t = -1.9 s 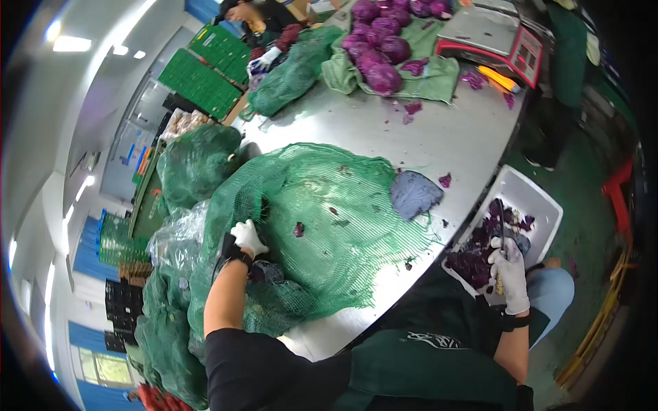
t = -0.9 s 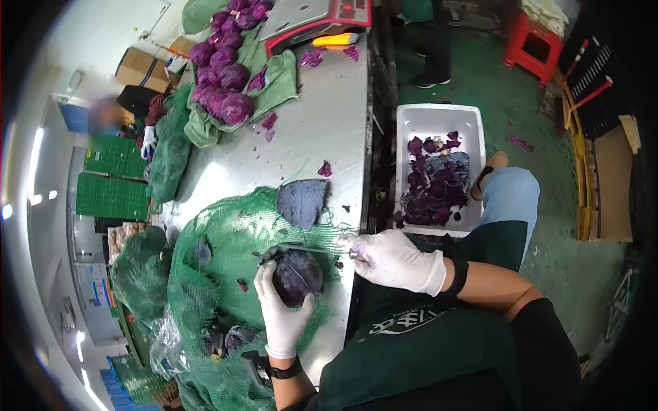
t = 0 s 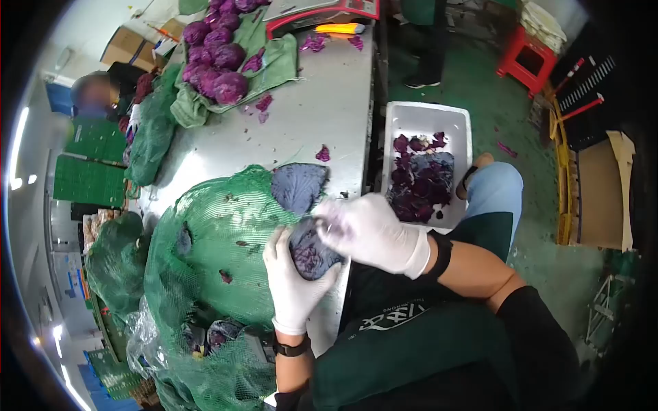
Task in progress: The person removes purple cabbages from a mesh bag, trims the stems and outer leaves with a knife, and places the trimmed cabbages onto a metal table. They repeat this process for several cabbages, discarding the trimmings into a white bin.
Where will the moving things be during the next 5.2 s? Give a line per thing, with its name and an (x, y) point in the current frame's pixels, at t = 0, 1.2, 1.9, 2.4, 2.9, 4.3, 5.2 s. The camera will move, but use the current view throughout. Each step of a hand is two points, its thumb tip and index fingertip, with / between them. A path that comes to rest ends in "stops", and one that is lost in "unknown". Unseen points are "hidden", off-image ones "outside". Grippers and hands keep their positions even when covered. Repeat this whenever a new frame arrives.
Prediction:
curved knife: (313, 219) (332, 231) (329, 244) (328, 210) (334, 236) (336, 235) (375, 142)
large purple cabbage: (314, 250) (315, 273) (322, 264) (323, 275) (313, 279) (328, 244) (317, 246)
left hand: (331, 269)/(290, 233) (343, 286)/(283, 256) (347, 281)/(293, 246) (348, 287)/(300, 270) (338, 298)/(285, 275) (351, 258)/(305, 230) (329, 278)/(290, 242)
right hand: (323, 224)/(323, 206) (339, 242)/(334, 233) (353, 250)/(323, 221) (343, 226)/(324, 215) (354, 248)/(331, 226) (370, 243)/(341, 208) (388, 162)/(373, 139)

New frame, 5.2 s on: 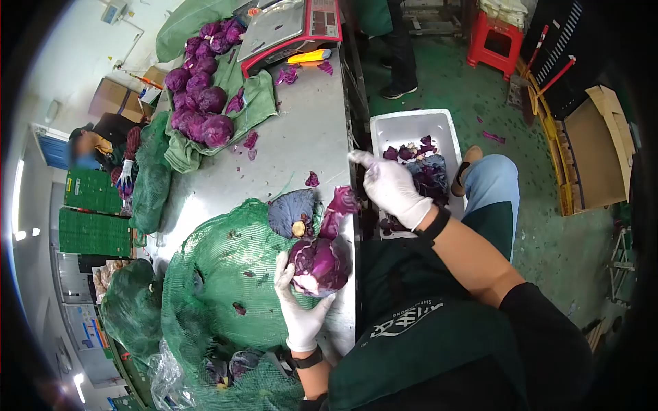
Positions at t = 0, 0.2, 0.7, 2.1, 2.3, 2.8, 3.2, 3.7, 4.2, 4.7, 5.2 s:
curved knife: (357, 159) (339, 190) (346, 171) (367, 168) (320, 259) (361, 184) (326, 250) (338, 217) (337, 184) (390, 148) (337, 234)
large purple cabbage: (319, 266) (314, 268) (311, 268) (319, 268) (320, 268) (323, 266) (324, 262) (336, 253) (318, 263) (306, 272) (331, 256)
purple cabbage leaf: (338, 210) (325, 224) (352, 208) hidden hidden hidden hidden hidden hidden hidden hidden
purple cabbage leaf: hidden hidden hidden hidden hidden hidden hidden hidden (340, 213) (382, 174) hidden
left hand: (335, 294)/(292, 265) (328, 299)/(283, 268) (324, 288)/(280, 255) (339, 283)/(288, 252) (341, 282)/(289, 251) (342, 285)/(291, 252) (339, 281)/(291, 242) (346, 278)/(309, 237) (336, 290)/(288, 249) (325, 300)/(276, 256) (347, 273)/(304, 232)
right hand: (372, 176)/(355, 158) (337, 205)/(332, 176) (348, 199)/(344, 188) (370, 185)/(380, 183) (343, 261)/(339, 235) (360, 195)/(366, 191) (357, 247)/(325, 224) (360, 219)/(334, 202) (353, 224)/(336, 202) (404, 166)/(398, 150) (364, 242)/(337, 216)

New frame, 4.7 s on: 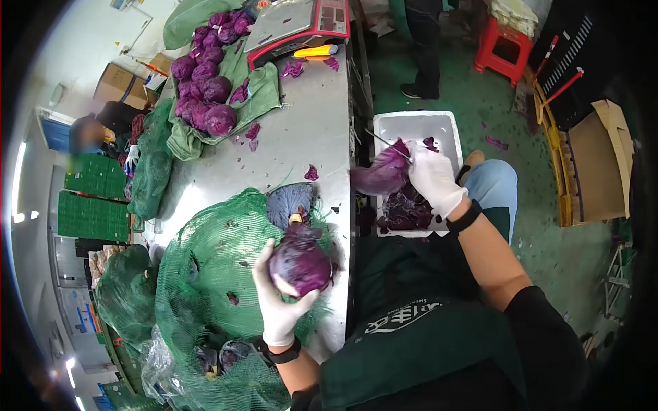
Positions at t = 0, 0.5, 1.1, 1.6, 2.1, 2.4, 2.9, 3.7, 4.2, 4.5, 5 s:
curved knife: (391, 147) (333, 229) (323, 239) (348, 170) (321, 224) (339, 207) (341, 210) (340, 248) (337, 246) (359, 209) (333, 246)
large purple cabbage: (300, 265) (329, 248) (327, 245) (323, 262) (323, 265) (328, 264) (320, 264) (342, 256) (344, 254) (348, 259) (341, 256)
purple cabbage leaf: hidden hidden hidden (345, 203) (423, 184) hidden hidden hidden hidden hidden hidden
left hand: (318, 293)/(271, 247) (341, 268)/(300, 225) (345, 264)/(304, 226) (341, 284)/(297, 246) (344, 288)/(295, 252) (345, 292)/(296, 253) (326, 294)/(279, 250) (357, 271)/(320, 235) (364, 262)/(317, 236) (366, 264)/(319, 241) (360, 259)/(316, 242)
right hand: (404, 165)/(399, 149) (359, 238)/(334, 210) (357, 240)/(331, 206) (362, 203)/(346, 181) (334, 240)/(337, 229) (352, 241)/(352, 233) (344, 231)/(336, 214) (362, 251)/(361, 236) (370, 252)/(354, 222) (380, 221)/(357, 200) (370, 255)/(349, 222)

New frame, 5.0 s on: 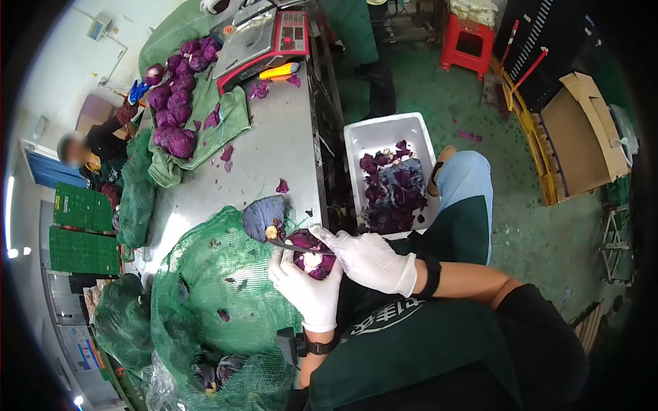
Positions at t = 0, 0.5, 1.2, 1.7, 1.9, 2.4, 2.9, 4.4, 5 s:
curved knife: (305, 250) (291, 239) (306, 222) (309, 176) (316, 160) (401, 112) hidden (343, 191) (301, 231)
large purple cabbage: (311, 256) (303, 257) (280, 282) (311, 274) (310, 265) (239, 212) (191, 148) stops
purple cabbage leaf: hidden hidden (290, 235) (324, 227) (320, 216) hidden hidden hidden hidden
left hand: (334, 260)/(289, 247) (326, 263)/(278, 249) (290, 293)/(252, 267) (296, 295)/(277, 251) (288, 284)/(283, 239) (212, 212)/(236, 188) (151, 242)/(163, 227) (298, 256)/(253, 230) (314, 251)/(269, 231)
right hand: (343, 254)/(317, 225) (312, 253)/(307, 229) (303, 237)/(303, 220) (318, 222)/(318, 221) (313, 204)/(311, 203) (384, 134)/(386, 134) (387, 160)/(383, 163) (357, 208)/(350, 201) (315, 224)/(315, 217)

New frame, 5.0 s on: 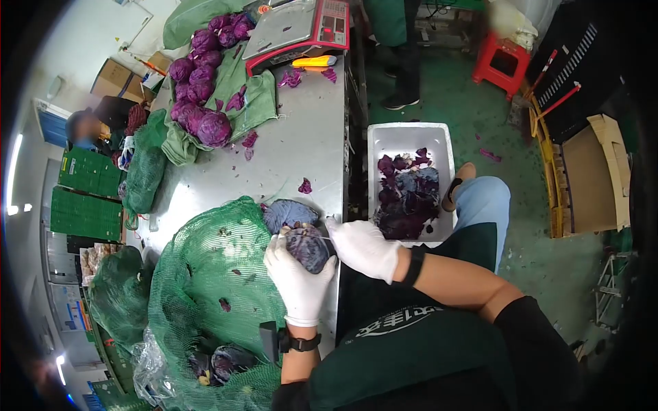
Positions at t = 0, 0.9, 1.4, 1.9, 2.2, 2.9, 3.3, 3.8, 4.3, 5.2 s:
curved knife: (320, 237) (301, 232) (307, 243) (291, 257) (305, 212) hidden hidden hidden (291, 216) (278, 232)
small purple cabbage: (307, 250) (296, 261) (302, 261) (303, 262) (310, 264) (290, 258) (303, 259) (298, 260) (291, 259) (276, 255)
left hand: (331, 260)/(289, 236) (320, 265)/(266, 251) (325, 268)/(273, 251) (323, 271)/(273, 251) (327, 277)/(278, 251) (313, 266)/(268, 243) (318, 274)/(278, 241) (316, 272)/(276, 240) (311, 268)/(266, 242) (292, 262)/(244, 244)
right hand: (335, 233)/(337, 224) (303, 255)/(302, 231) (328, 249)/(300, 230) (327, 253)/(293, 238) (318, 214)/(292, 203) (326, 171)/(320, 154) (284, 236)/(303, 225) (303, 224)/(313, 223) (298, 246)/(308, 233) (372, 184)/(378, 177)

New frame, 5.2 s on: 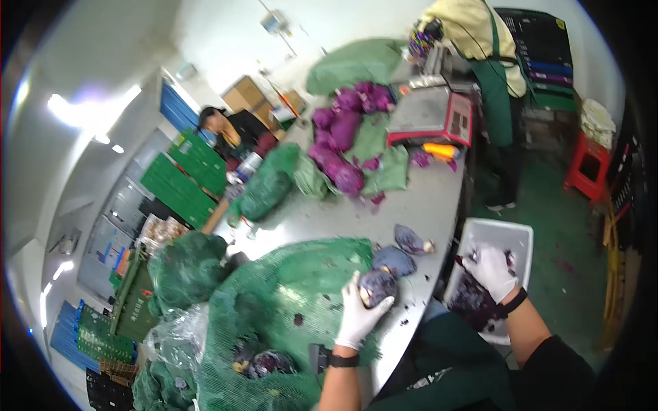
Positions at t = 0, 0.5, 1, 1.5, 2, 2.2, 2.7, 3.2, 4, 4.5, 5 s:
curved knife: (387, 270) (379, 275) (409, 255) (418, 262) (428, 269) (397, 277) (414, 268) (450, 245) (422, 242) (427, 254) (431, 224)
small purple cabbage: (376, 289) (381, 285) (391, 283) (392, 290) (392, 286) (399, 286) (403, 284) (395, 288) (413, 282) (422, 284) (423, 286)
outer leaf with stem end: (412, 240) (412, 240) (412, 240) (412, 240) (412, 240) (412, 240) (412, 240) (471, 233) hidden hidden hidden
left hand: (387, 299)/(354, 272) (395, 297)/(361, 271) (404, 296)/(375, 266) (409, 302)/(378, 268) (407, 295)/(374, 269) (411, 298)/(383, 266) (416, 296)/(389, 267) (411, 299)/(378, 276) (428, 293)/(396, 264) (435, 297)/(410, 266) (429, 300)/(407, 268)
right hand: (466, 257)/(471, 254) (403, 289)/(393, 258) (418, 270)/(409, 252) (412, 270)/(417, 247) (436, 281)/(431, 259) (421, 292)/(411, 262) (424, 281)/(416, 259) (453, 259)/(450, 246) (435, 263)/(430, 250) (431, 281)/(436, 281) (426, 256)/(426, 256)

